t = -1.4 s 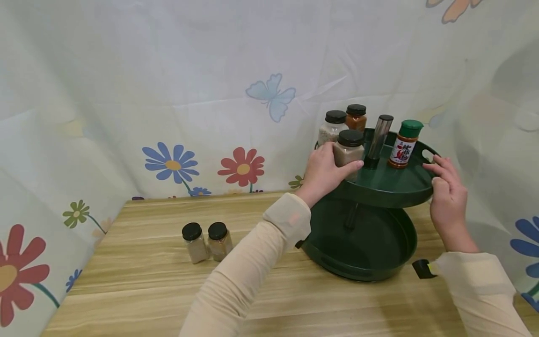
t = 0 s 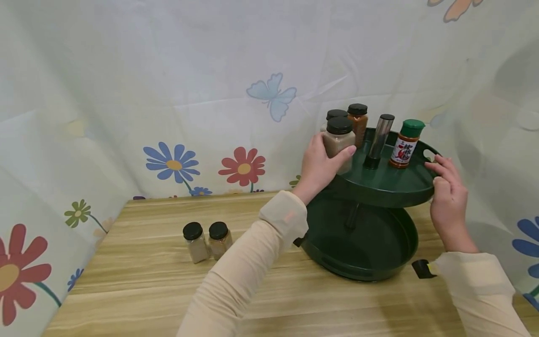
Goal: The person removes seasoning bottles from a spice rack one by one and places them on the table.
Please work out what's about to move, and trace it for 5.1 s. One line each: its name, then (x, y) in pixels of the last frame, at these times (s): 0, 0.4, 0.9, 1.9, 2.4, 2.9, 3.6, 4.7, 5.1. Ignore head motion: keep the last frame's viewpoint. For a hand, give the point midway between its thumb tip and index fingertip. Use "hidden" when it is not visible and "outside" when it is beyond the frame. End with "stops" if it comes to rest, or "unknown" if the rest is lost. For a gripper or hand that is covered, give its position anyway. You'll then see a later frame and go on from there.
black-lidded jar of beige powder: (339, 143) (338, 139) (337, 140) (322, 163) (312, 179) (304, 193) (294, 211) (272, 228) (266, 231)
left hand: (344, 143) (343, 138) (343, 140) (327, 161) (318, 176) (310, 190) (302, 206) (280, 226) (276, 226)

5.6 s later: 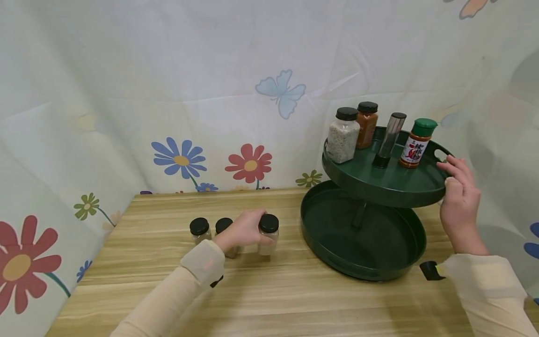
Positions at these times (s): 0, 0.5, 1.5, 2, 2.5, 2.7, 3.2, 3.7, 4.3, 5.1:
black-lidded jar of beige powder: (268, 235) (265, 237) (262, 239) (261, 238) (261, 239) (259, 239) (252, 239) stops
left hand: (276, 231) (273, 233) (270, 234) (270, 234) (273, 234) (271, 235) (265, 235) (263, 235) (266, 231) (265, 229)

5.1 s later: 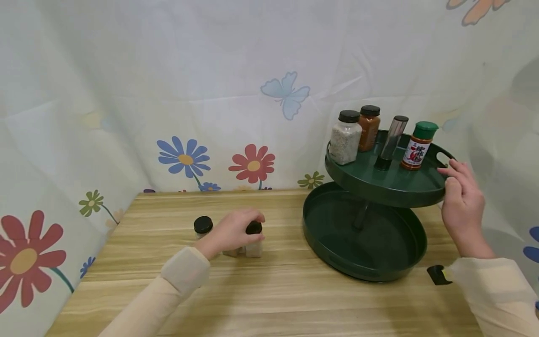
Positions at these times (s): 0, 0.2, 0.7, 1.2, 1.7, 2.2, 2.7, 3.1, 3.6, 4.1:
right hand: (445, 172) (436, 171) (384, 178) (364, 184) (369, 186) (388, 187) (404, 186) (420, 187) (426, 187) (430, 184)

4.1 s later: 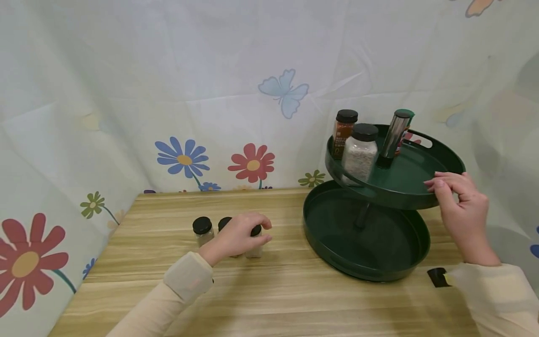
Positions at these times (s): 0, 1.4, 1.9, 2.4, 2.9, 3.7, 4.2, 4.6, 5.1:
black-lidded jar of white speckled seasoning: (360, 155) (360, 155) (360, 155) (360, 155) (360, 155) (360, 155) (360, 155) (360, 155) (380, 163)
left hand: (275, 232) (292, 222) (312, 199) (322, 185) (333, 176) (355, 166) (367, 164) (372, 162) (378, 159)
right hand: (434, 183) (458, 169) (458, 168) (456, 167) stops

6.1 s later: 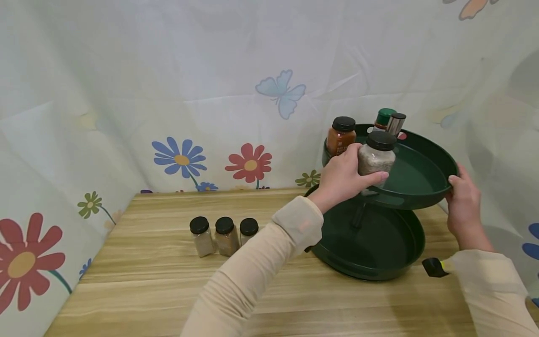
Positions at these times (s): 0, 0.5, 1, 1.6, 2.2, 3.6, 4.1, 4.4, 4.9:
black-lidded jar of white speckled seasoning: (376, 162) (375, 161) (372, 154) (372, 140) (366, 146) (316, 173) (301, 183) (298, 192) (292, 207)
left hand: (375, 162) (374, 161) (372, 152) (372, 139) (366, 143) (319, 169) (306, 180) (302, 189) (297, 204)

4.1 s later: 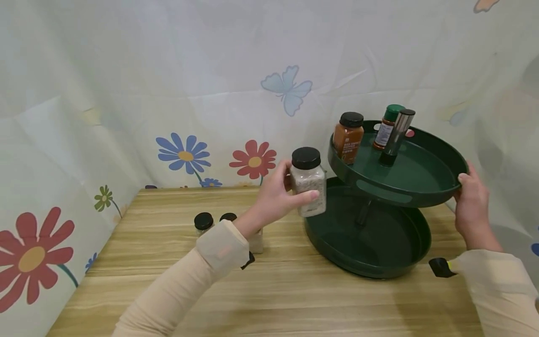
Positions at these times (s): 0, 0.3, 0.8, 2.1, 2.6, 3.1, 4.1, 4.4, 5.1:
black-lidded jar of white speckled seasoning: (308, 183) (304, 191) (298, 207) (294, 223) (295, 229) (294, 232) stops
left hand: (313, 179) (309, 188) (303, 203) (300, 220) (301, 225) stops

